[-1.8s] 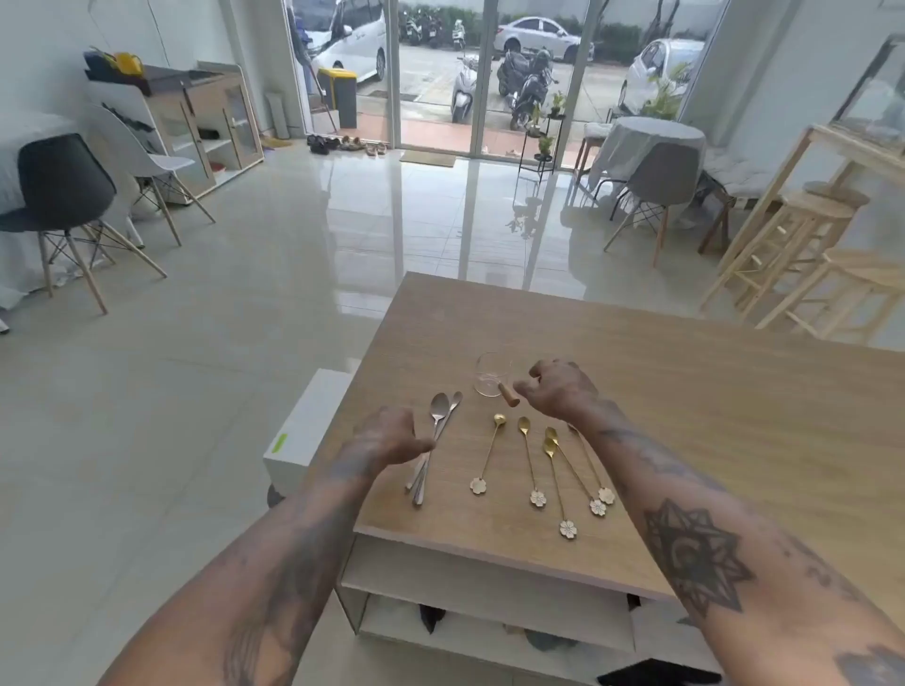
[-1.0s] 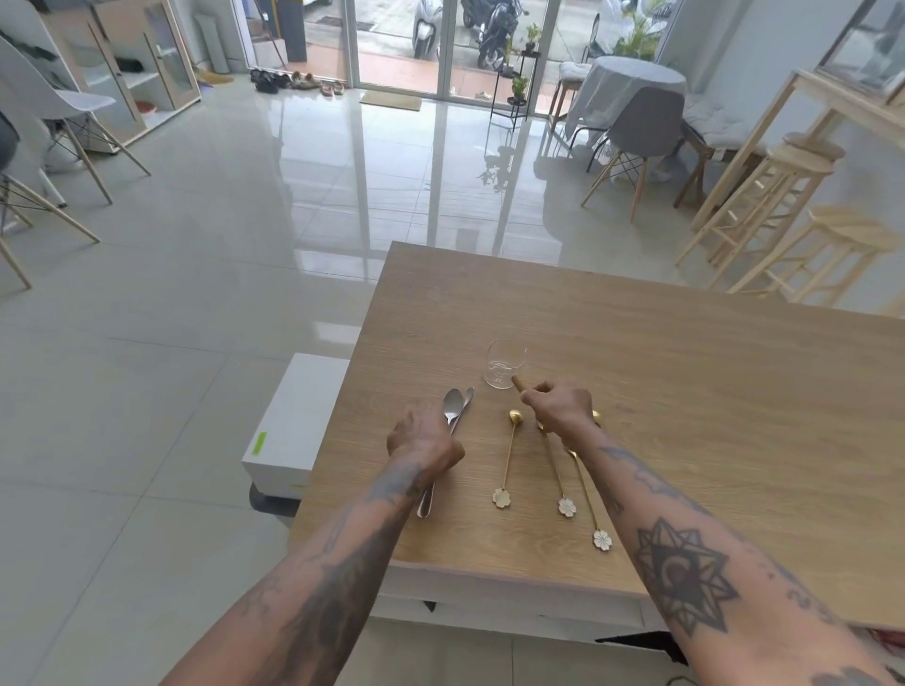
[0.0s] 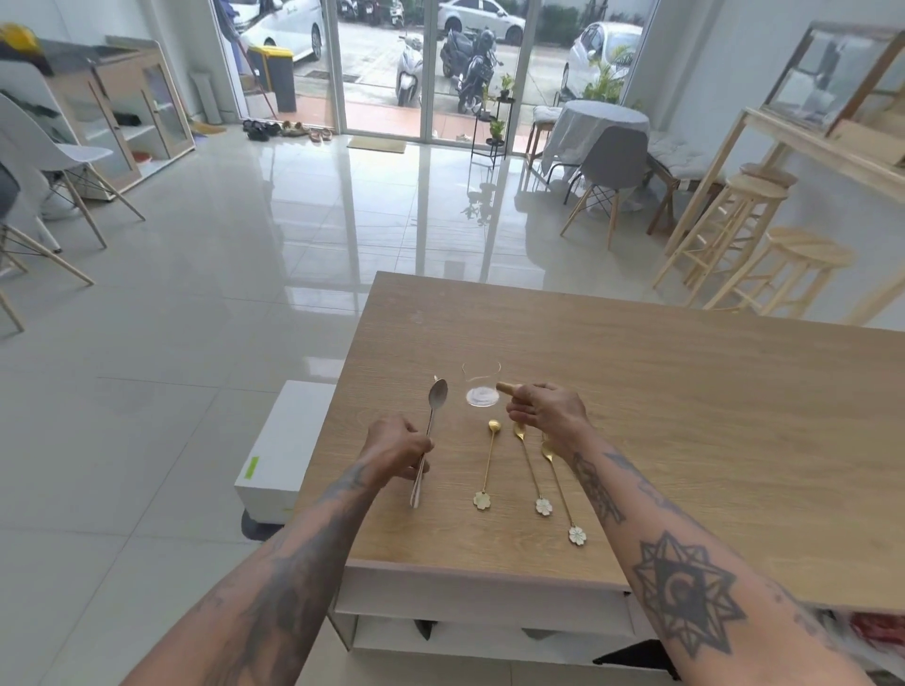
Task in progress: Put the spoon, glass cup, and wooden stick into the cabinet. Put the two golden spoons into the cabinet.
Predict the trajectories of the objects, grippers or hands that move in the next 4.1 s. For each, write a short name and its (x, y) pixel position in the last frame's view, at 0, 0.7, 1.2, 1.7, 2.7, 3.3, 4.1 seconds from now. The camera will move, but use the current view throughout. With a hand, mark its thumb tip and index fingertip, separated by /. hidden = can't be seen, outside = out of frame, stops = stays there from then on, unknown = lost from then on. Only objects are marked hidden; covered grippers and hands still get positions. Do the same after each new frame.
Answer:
silver spoon and fork bunch: (427, 441) (477, 486) (413, 668) outside (382, 543) (399, 558) (399, 558)
glass cup with wooden handle: (484, 385) (548, 411) (500, 593) outside (409, 535) (419, 555) (419, 555)
left hand: (427, 446)/(423, 451) (486, 497)/(472, 495) (426, 675)/(416, 671) outside (375, 543)/(375, 538) (381, 583)/(388, 584) (490, 476)/(496, 474)
right hand: (518, 397)/(518, 398) (607, 442)/(598, 428) (548, 612)/(561, 615) outside (404, 561)/(408, 559) (450, 618)/(454, 616) (613, 507)/(612, 512)

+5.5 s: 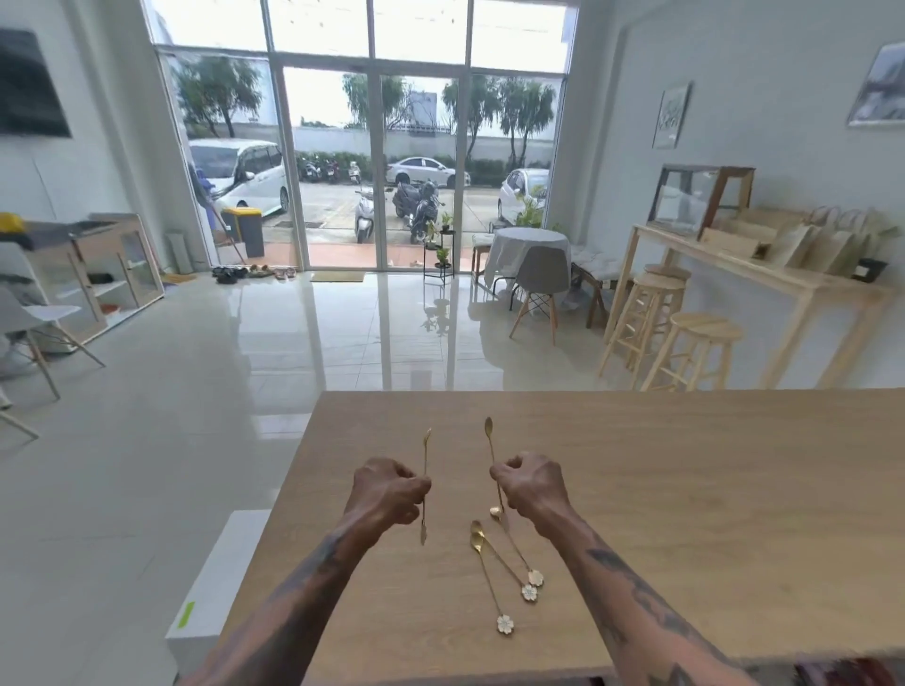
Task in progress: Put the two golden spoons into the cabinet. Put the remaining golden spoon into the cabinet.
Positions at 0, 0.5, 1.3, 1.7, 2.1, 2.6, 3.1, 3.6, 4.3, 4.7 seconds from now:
golden flower-handled spoon: (426, 485) (476, 556) outside outside stops
golden flower-handled spoon: (496, 474) (558, 538) outside outside outside stops
golden flower-handled spoon: (491, 584) (491, 584) (491, 584) (491, 584) (491, 584) (491, 584) (491, 584) (491, 584) (460, 568) (459, 552)
pair of golden flower-handled spoons: (509, 554) (509, 554) (509, 554) (509, 554) (509, 554) (509, 554) (509, 554) (509, 554) (516, 540) (514, 536)
left hand: (423, 484)/(421, 493) (475, 556)/(474, 571) outside outside unknown
right hand: (493, 466)/(493, 483) (555, 534)/(565, 556) outside outside outside outside outside (576, 565)/(585, 571) (522, 531)/(523, 536) (516, 534)/(517, 541)

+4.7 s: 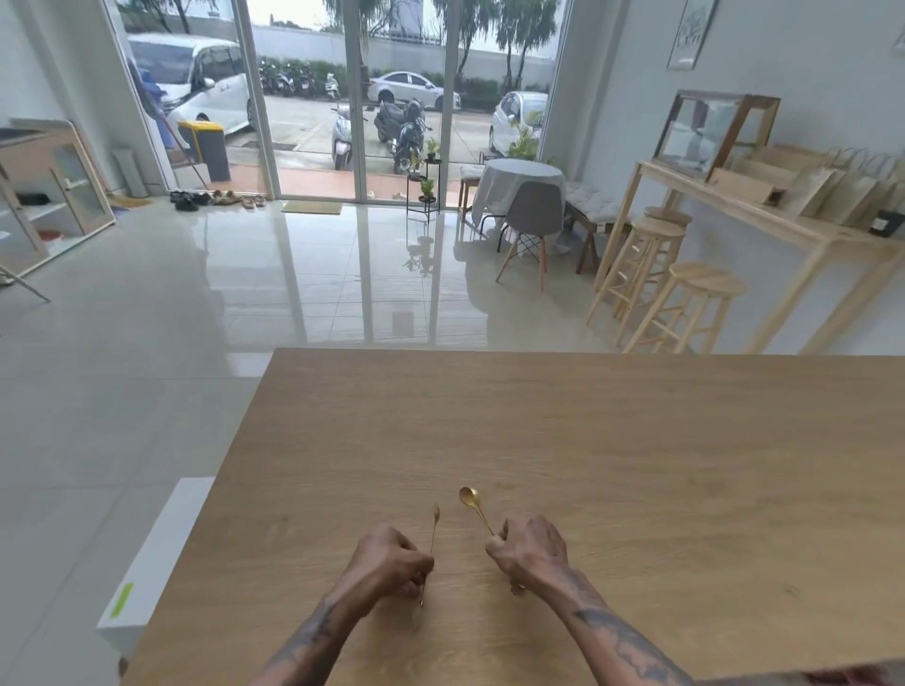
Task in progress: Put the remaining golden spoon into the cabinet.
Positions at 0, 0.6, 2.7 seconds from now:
golden flower-handled spoon: (428, 556) (482, 577) (356, 671)
pair of golden flower-handled spoons: (493, 537) (552, 573) (390, 672)
left hand: (427, 571)/(428, 579) (486, 586)/(485, 600) (360, 671)/(359, 672)
right hand: (496, 537)/(498, 547) (552, 578)/(565, 607) (390, 671)/(389, 675)

